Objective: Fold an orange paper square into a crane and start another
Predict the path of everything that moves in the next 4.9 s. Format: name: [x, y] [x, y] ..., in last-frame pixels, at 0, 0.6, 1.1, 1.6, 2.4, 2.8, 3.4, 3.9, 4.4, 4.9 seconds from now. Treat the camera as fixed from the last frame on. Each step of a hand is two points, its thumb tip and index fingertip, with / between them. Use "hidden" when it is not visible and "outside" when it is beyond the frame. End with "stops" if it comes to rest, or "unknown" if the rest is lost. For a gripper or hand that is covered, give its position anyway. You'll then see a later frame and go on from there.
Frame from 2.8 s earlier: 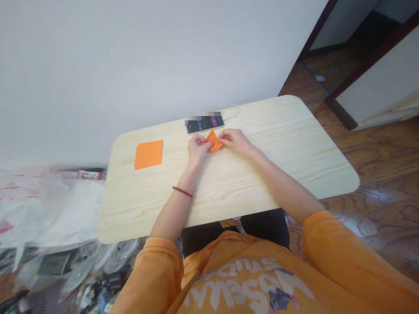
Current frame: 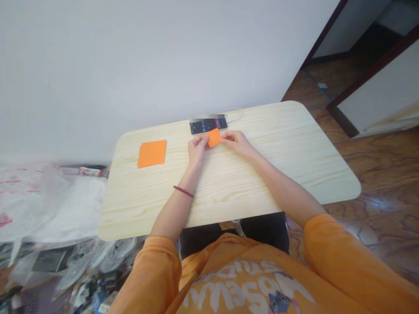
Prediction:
folded orange origami paper: [213, 138] [214, 134] [219, 137] [221, 142] [221, 143] stops
left hand: [210, 135]/[209, 139] [201, 130]/[206, 133] [214, 137]/[213, 137] [219, 139]/[217, 139] [219, 140]/[217, 140] [221, 140]/[218, 141] stops

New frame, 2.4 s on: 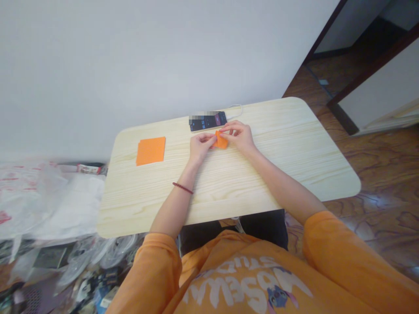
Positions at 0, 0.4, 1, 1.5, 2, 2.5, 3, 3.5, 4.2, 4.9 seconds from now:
left hand: [219, 137]/[216, 137] [221, 137]/[218, 138] [221, 137]/[218, 139] [222, 138]/[218, 139] [221, 137]/[218, 138] [222, 139]/[219, 139] [221, 138]/[219, 138] [225, 139]/[222, 141] [224, 144]/[221, 138] [222, 134]/[219, 134]
right hand: [218, 133]/[219, 132] [220, 134]/[222, 134] [220, 134]/[224, 134] [220, 134]/[225, 135] [220, 134]/[224, 134] [219, 136]/[223, 135] [219, 135]/[225, 134] [220, 133]/[231, 131] [223, 129]/[237, 128] [221, 132]/[228, 129]

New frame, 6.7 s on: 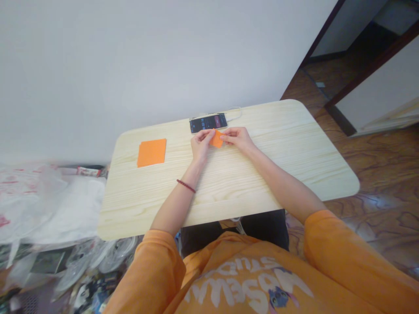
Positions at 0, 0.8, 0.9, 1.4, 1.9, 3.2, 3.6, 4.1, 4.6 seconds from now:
left hand: [215, 130]/[213, 133] [218, 137]/[216, 130] [218, 138]/[216, 130] [215, 130]/[216, 132] [216, 130]/[215, 133] [221, 136]/[219, 133] [215, 136]/[215, 136] [219, 137]/[219, 138] [217, 132]/[216, 134]
right hand: [218, 137]/[221, 137] [222, 132]/[226, 132] [223, 130]/[227, 131] [222, 132]/[224, 131] [225, 127]/[225, 128] [223, 129]/[223, 130] [221, 132]/[225, 132] [221, 135]/[224, 136] [220, 135]/[222, 138]

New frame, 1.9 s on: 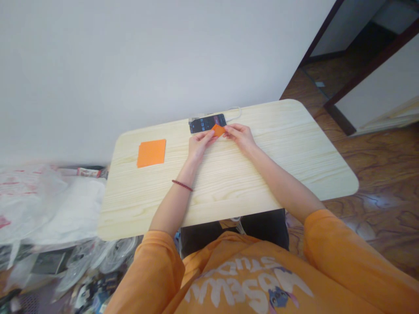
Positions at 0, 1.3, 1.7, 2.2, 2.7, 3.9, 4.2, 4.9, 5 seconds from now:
folded orange origami paper: [218, 131] [220, 135] [218, 135] [222, 138] [216, 135] [219, 136] stops
left hand: [216, 130]/[214, 133] [220, 137]/[218, 134] [215, 136]/[214, 137] [219, 137]/[219, 138] [216, 132]/[215, 134] [223, 137]/[216, 133] [220, 135]/[215, 131] stops
right hand: [224, 127]/[224, 129] [222, 129]/[222, 130] [220, 132]/[224, 132] [221, 135]/[224, 136] [219, 135]/[221, 138] [219, 136]/[220, 133] [222, 134]/[222, 132] [220, 136]/[223, 134] [219, 136]/[223, 134]

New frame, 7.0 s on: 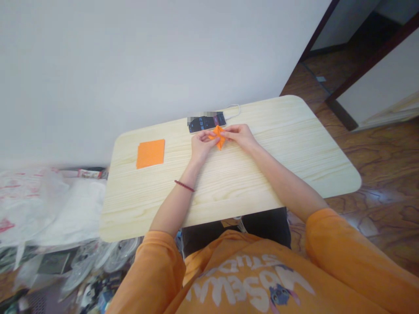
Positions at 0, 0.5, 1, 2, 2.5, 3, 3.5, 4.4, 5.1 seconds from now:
right hand: [219, 133]/[221, 133] [219, 133]/[221, 133] [220, 132]/[222, 134] [222, 130]/[225, 134] [224, 125]/[226, 133] [220, 130]/[223, 133] [219, 138]/[223, 138] stops

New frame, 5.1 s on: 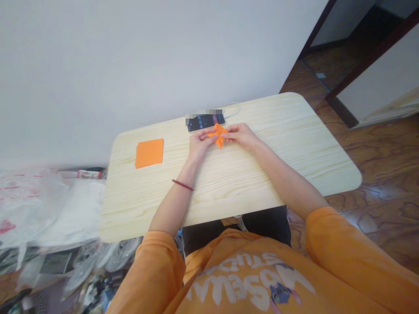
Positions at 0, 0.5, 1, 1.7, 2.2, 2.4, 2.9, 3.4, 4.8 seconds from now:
left hand: [219, 137]/[215, 131] [220, 137]/[215, 132] [220, 139]/[209, 136] [222, 144]/[209, 139] [223, 146]/[211, 140] [223, 144]/[210, 139] [221, 140]/[208, 138] [217, 136]/[202, 138] [220, 144]/[206, 140]

